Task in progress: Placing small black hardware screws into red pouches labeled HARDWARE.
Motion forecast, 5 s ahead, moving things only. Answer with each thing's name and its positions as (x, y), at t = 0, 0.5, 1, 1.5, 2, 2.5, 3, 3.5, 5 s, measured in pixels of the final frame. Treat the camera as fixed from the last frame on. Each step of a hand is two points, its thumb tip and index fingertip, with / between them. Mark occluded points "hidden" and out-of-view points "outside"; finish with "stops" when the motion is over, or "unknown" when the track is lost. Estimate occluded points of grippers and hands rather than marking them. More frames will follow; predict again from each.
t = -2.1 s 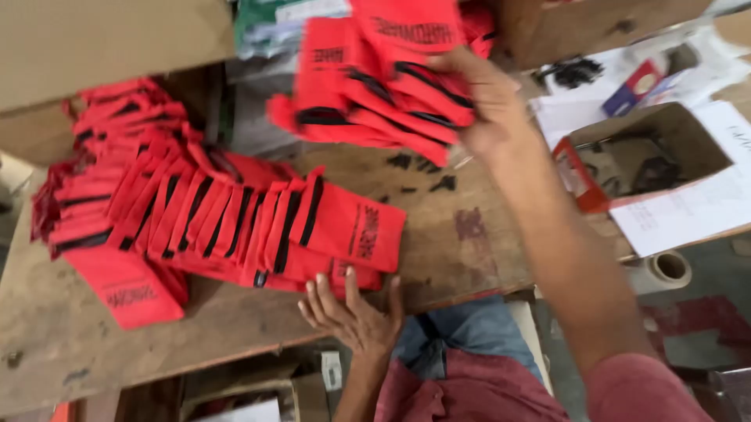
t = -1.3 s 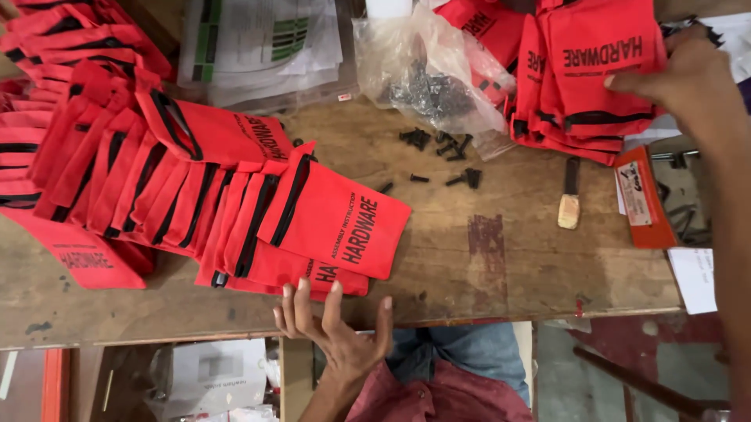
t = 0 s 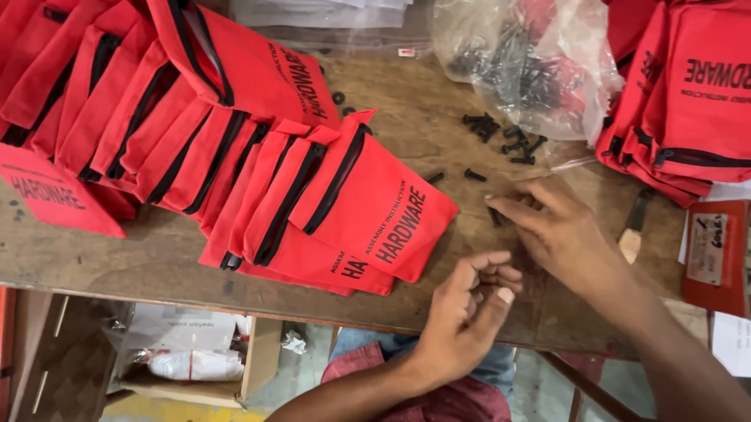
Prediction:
handful of black screws: (499, 216) (502, 236) (506, 258) (470, 280) (470, 280) (468, 280) (471, 284) (482, 272) (476, 278)
left hand: (503, 290)/(503, 255) (506, 303)/(514, 275) (474, 266)/(483, 225) (449, 260)/(489, 249) (450, 258)/(494, 249) (429, 254)/(489, 246) (426, 254)/(489, 242) (465, 272)/(486, 234) (450, 308)/(478, 230)
right hand: (527, 229)/(495, 202) (509, 234)/(496, 201) (515, 252)/(511, 226) (461, 181)/(450, 161) (467, 195)/(479, 172) (486, 221)/(472, 197) (507, 224)/(509, 202) (510, 279)/(507, 250) (498, 298)/(508, 268)

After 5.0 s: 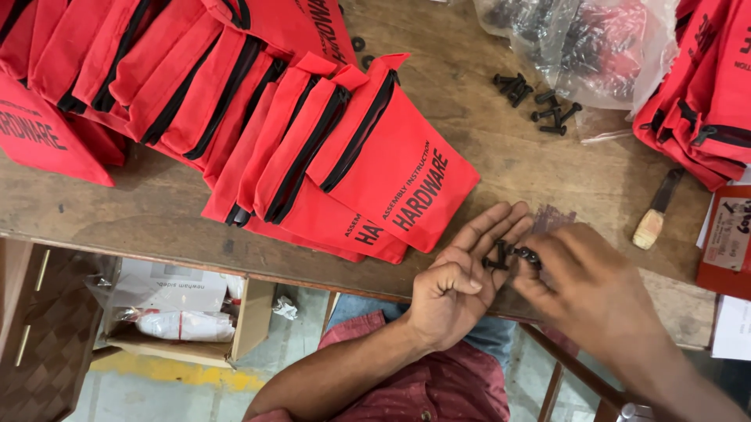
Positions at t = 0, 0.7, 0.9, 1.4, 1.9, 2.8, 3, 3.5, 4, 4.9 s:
red HARDWARE zip pouch: (732, 73) (732, 73) (732, 73) (732, 73) (732, 73) (732, 73) (732, 73) (732, 73) (745, 79) (573, 216)
handful of black screws: (501, 256) (501, 246) (503, 246) (509, 243) (517, 247) (520, 247) (517, 248) (508, 255) (508, 256) (481, 291)
metal hex key: hidden hidden hidden hidden hidden (683, 297) (632, 290) (495, 272) (495, 272) (469, 305)
left hand: (476, 285)/(508, 205) (478, 287)/(510, 209) (479, 287)/(511, 209) (486, 286)/(517, 210) (486, 290)/(527, 218) (489, 262)/(524, 211) (494, 239)/(528, 213) (497, 246)/(521, 220) (497, 247)/(520, 220) (460, 272)/(496, 252)
right hand: (518, 278)/(533, 249) (523, 248)/(519, 217) (530, 239)/(530, 202) unknown

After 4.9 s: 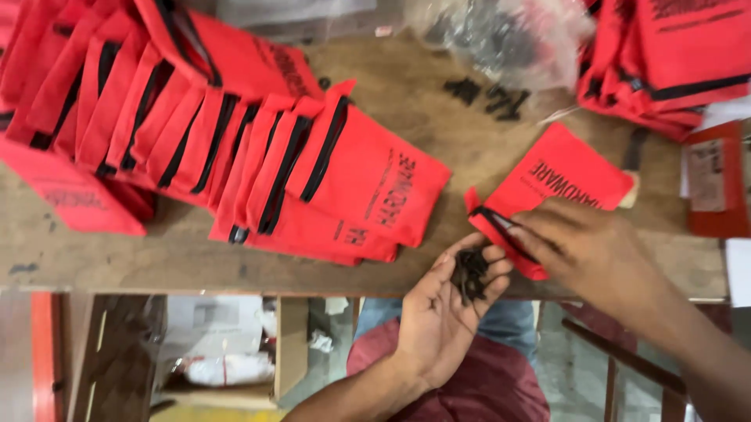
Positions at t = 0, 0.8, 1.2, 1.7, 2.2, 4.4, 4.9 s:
red HARDWARE zip pouch: (554, 193) (551, 201) (545, 199) (537, 217) (524, 226) (402, 192) (402, 192)
handful of black screws: (471, 272) (485, 272) (489, 271) (488, 282) hidden hidden hidden
left hand: (447, 258)/(477, 235) (442, 260)/(489, 238) (445, 262)/(489, 240) (440, 256)/(494, 259) (489, 271)/(503, 256) unknown
right hand: (525, 236)/(525, 219) (523, 244)/(512, 225) (524, 236)/(514, 224) (522, 256)/(507, 253) (521, 265)/(506, 260) (535, 193)/(538, 182) (511, 201)/(515, 189)

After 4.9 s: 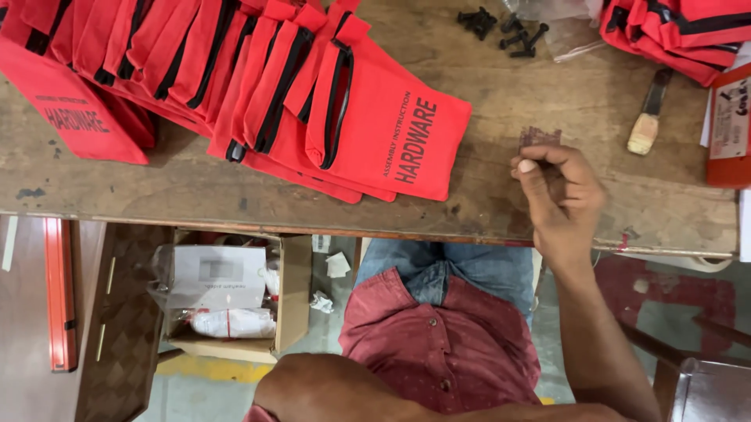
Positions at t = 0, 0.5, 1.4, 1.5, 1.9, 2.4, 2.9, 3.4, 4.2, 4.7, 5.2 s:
handful of black screws: (521, 36) (521, 36) (579, 146) (584, 144) (602, 138) (612, 134) (593, 172) (573, 210) (563, 165) (560, 161) (541, 170)
right hand: (525, 166)/(531, 154) (546, 98)/(549, 62) (568, 183)/(559, 148) (571, 183)/(562, 146) (587, 186)/(576, 140) (582, 178)/(582, 146) (548, 177)/(525, 149) (537, 173)/(514, 146) (594, 229)/(568, 184) (610, 156)/(614, 130) (534, 74)/(539, 65)

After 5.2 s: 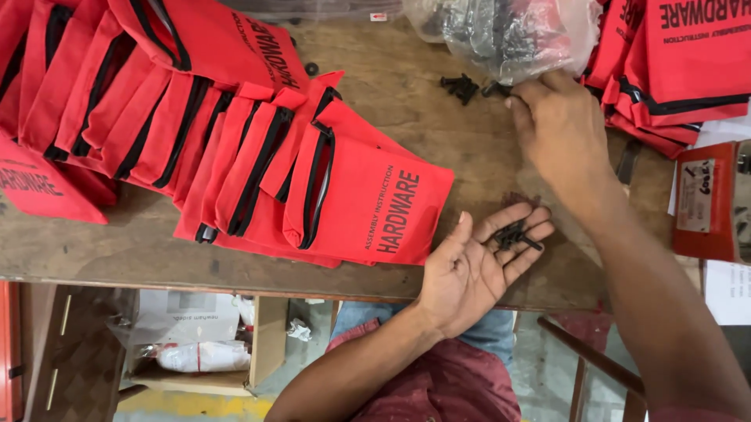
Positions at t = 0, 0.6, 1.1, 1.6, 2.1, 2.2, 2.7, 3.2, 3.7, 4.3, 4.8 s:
red HARDWARE zip pouch: (701, 47) (701, 47) (701, 47) (701, 47) (701, 47) (701, 47) (701, 47) (701, 47) (696, 18) (559, 200) (565, 226)
handful of black screws: (514, 236) (518, 225) (524, 233) (544, 238) (531, 226) (529, 226) (522, 223) (514, 238) (515, 240) (502, 273) (515, 287)
metal hex key: hidden hidden hidden hidden hidden (602, 231) (507, 211) (501, 220) (503, 227) (480, 262) (503, 292)
left hand: (461, 209)/(528, 206) (461, 206)/(525, 195) (470, 215)/(536, 204) (482, 216)/(548, 207) (472, 204)/(537, 194) (471, 204)/(536, 194) (497, 215)/(526, 199) (496, 226)/(521, 216) (498, 226)/(522, 214) (479, 256)/(507, 235) (472, 262)/(520, 252)
right hand: (511, 105)/(516, 95) (555, 236)/(557, 218) outside outside (691, 244)/(690, 233) (620, 264)/(625, 245) (568, 245)/(571, 218) (711, 62)/(708, 36) (717, 77)/(727, 61) (541, 244)/(533, 224) (542, 264)/(528, 264)

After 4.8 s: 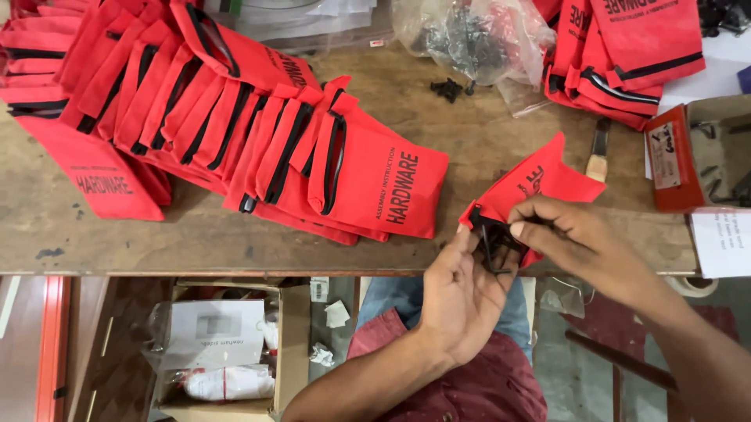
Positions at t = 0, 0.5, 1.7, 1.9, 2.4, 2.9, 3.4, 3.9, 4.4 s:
red HARDWARE zip pouch: (534, 193) (516, 209) (378, 203) (395, 194) stops
handful of black screws: (446, 89) (446, 89) (446, 89) (446, 89) (446, 89) (446, 89) (446, 89) (438, 102) (497, 137)
left hand: (459, 225)/(498, 215) (465, 200)/(520, 196) (368, 286)/(404, 259) (442, 256)/(464, 240) (504, 226)/(517, 218) (497, 235)/(507, 222) (499, 256)/(510, 241) (503, 256)/(515, 241) (525, 256)/(535, 240)
right hand: (521, 231)/(511, 234) (524, 239)/(509, 243) (457, 155)/(454, 147) (455, 205)/(453, 174) (491, 145)/(493, 119) (469, 111)/(466, 94) (457, 111)/(449, 95) (457, 122)/(445, 103) (491, 148)/(486, 128)

